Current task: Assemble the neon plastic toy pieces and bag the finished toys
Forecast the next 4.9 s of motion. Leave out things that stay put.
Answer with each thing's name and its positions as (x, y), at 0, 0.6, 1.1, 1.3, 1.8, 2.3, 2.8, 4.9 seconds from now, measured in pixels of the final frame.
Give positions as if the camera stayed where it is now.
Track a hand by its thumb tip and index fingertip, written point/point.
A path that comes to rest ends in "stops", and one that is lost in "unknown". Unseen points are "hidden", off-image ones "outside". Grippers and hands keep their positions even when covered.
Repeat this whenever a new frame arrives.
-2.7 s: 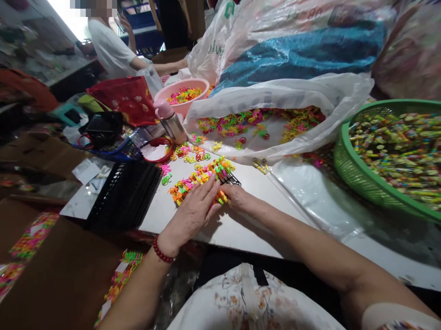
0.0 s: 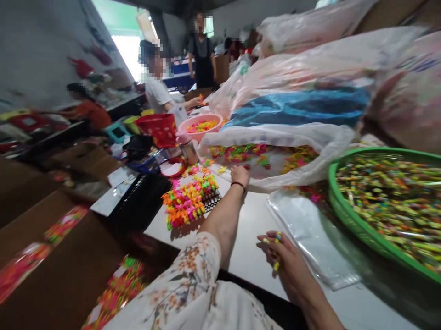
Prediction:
red and yellow toy bicycle: (246, 168) (243, 176) (237, 217) (240, 223) (244, 228) (242, 232) (253, 219) hidden
bunch of small candy sticks: (274, 247) (258, 219) (254, 225) (255, 226) (254, 230) (249, 238) (262, 249) hidden
left hand: (244, 171)/(242, 171) (244, 179)/(244, 180) (238, 208)/(237, 215) (240, 213)/(239, 216) (242, 216)/(242, 221) (241, 218)/(241, 226) (245, 215)/(247, 218) unknown
right hand: (267, 240)/(268, 236) (254, 218)/(256, 210) (250, 224)/(248, 220) (248, 224)/(248, 224) (247, 229)/(250, 230) (246, 238)/(242, 233) (265, 250)/(261, 246) unknown

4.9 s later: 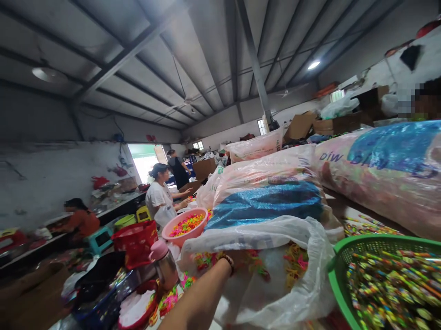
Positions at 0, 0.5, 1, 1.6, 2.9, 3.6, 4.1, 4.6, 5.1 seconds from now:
orange toy bicycle: hidden hidden (240, 317) outside outside outside outside outside outside

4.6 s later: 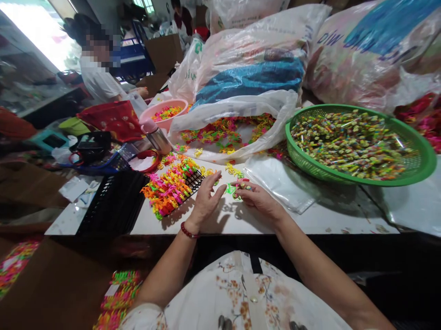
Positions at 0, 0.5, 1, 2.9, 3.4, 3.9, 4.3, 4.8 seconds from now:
bunch of small candy sticks: (241, 187) (250, 195) (245, 208) hidden hidden hidden (265, 211) (261, 211)
green and pink toy bicycle: (232, 189) (226, 200) (228, 205) hidden hidden hidden (237, 220) (237, 225)
left hand: (225, 187)/(223, 176) (228, 194)/(226, 197) (229, 197)/(228, 202) unknown
right hand: (236, 191)/(231, 185) (241, 196)/(240, 196) (235, 205)/(232, 204) unknown

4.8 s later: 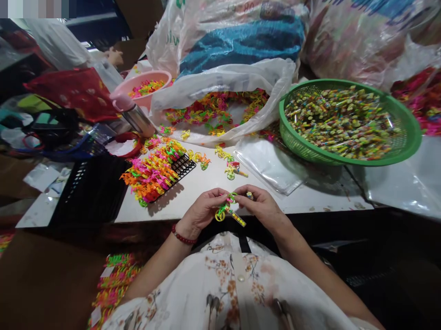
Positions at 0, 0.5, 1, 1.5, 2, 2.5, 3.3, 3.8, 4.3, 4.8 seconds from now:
bunch of small candy sticks: (249, 194) (250, 193) (250, 195) (248, 200) (245, 203) hidden hidden hidden hidden hidden
green and pink toy bicycle: (225, 208) (228, 202) (230, 204) (230, 207) (230, 208) (230, 209) (233, 214) (232, 215) (235, 219) (232, 208)
left hand: (229, 198)/(230, 198) (228, 197)/(227, 189) (231, 199)/(229, 193) (231, 201)/(229, 195) (232, 201)/(230, 199) (230, 210)/(231, 202) (235, 218)/(238, 211) (235, 218)/(237, 212) (234, 225)/(238, 217) (234, 212)/(235, 205)
right hand: (234, 196)/(233, 196) (237, 195)/(241, 195) (237, 195)/(240, 198) (235, 199)/(237, 203) (236, 202)/(236, 207) (241, 209)/(234, 211) (244, 214)/(235, 214) (242, 214)/(235, 219) (240, 219)/(232, 223) (244, 209)/(231, 203)

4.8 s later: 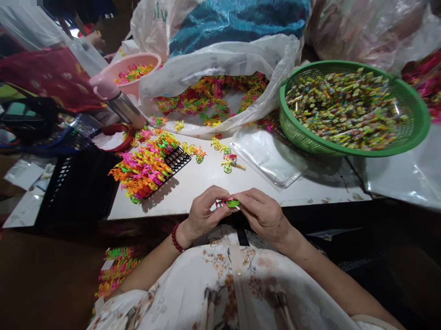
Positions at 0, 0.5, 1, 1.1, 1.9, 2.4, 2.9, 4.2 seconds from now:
green and pink toy bicycle: (229, 204) (230, 208) (224, 208) (222, 204) (224, 201) (226, 203) (226, 204) (221, 192)
left hand: (230, 207)/(231, 200) (229, 213)/(233, 206) (228, 213)/(227, 209) (228, 210)/(225, 206) (227, 202)/(227, 199) (229, 204)/(229, 200) (229, 204)/(229, 201) (224, 192)/(221, 190)
right hand: (241, 205)/(227, 199) (239, 209)/(229, 208) (231, 208)/(226, 214) (229, 206)/(224, 211) (233, 202)/(223, 200) (233, 198)/(226, 199) (234, 199)/(234, 208) (246, 199)/(238, 185)

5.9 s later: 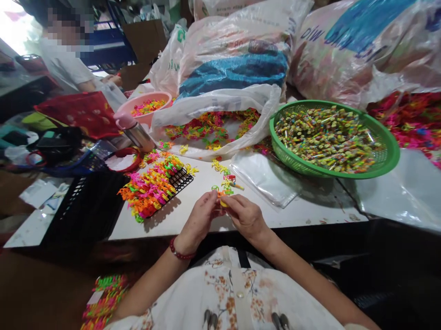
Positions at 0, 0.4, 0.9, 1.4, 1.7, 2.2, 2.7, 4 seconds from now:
bunch of small candy sticks: (233, 200) (226, 198) (225, 207) hidden hidden hidden hidden hidden
green and pink toy bicycle: (215, 190) (215, 190) (215, 190) (215, 190) (215, 190) (216, 196) (217, 197) (218, 204)
orange toy bicycle: (221, 199) (214, 203) (219, 208) (222, 206) (222, 206) (236, 204) (246, 192) (229, 171)
yellow toy bicycle: (220, 168) (220, 168) (220, 168) (220, 168) (220, 168) (220, 168) (220, 168) (214, 161)
left hand: (217, 191)/(221, 196) (216, 196)/(215, 195) (218, 194)/(218, 200) (219, 196)/(221, 199) (218, 197)/(220, 201) (215, 195)/(216, 195) (217, 193)/(213, 195) (215, 162)/(211, 162)
right hand: (228, 206)/(220, 197) (229, 206)/(225, 195) (226, 207)/(222, 205) (228, 207)/(226, 214) (226, 211)/(222, 217) (241, 208)/(237, 207) (250, 197)/(247, 193) (230, 172)/(227, 169)

